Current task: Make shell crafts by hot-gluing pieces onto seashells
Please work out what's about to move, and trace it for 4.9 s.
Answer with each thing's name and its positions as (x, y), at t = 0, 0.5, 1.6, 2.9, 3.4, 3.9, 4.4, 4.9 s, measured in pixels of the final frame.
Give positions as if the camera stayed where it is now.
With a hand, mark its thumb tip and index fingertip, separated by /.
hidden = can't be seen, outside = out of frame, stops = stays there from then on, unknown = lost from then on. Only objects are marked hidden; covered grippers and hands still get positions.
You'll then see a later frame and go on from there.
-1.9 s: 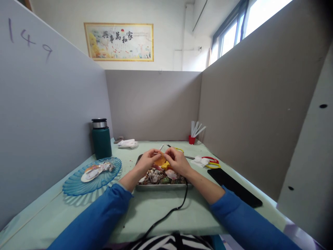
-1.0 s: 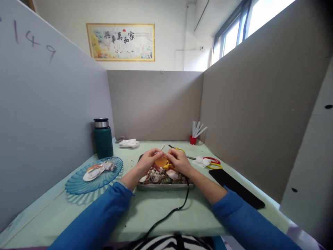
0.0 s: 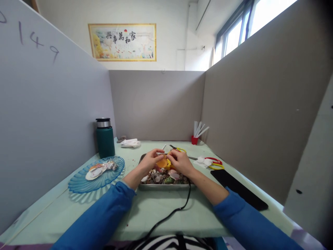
right hand: (167, 156)/(169, 159) (167, 157)/(168, 158) (167, 157)/(165, 155) (166, 157)/(165, 158) (166, 157)/(164, 155) stops

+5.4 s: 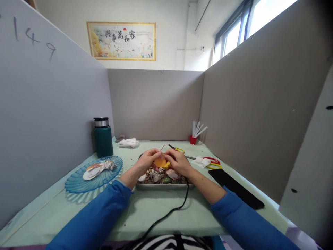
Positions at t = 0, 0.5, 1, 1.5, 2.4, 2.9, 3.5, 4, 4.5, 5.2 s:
orange scallop shell: (160, 161) (159, 160) (155, 156) (154, 156) (153, 154) stops
yellow hot glue gun: (167, 165) (167, 165) (168, 161) (174, 141) (170, 147) (168, 148) stops
left hand: (163, 153)/(163, 156) (163, 154)/(162, 152) (158, 150)/(155, 149) (157, 150)/(156, 148) (156, 148)/(155, 148) (154, 148)/(153, 148) stops
right hand: (165, 156)/(165, 159) (168, 152)/(167, 155) (172, 166)/(174, 163) (172, 146)/(170, 147) (167, 154)/(166, 155) (165, 156)/(165, 156) stops

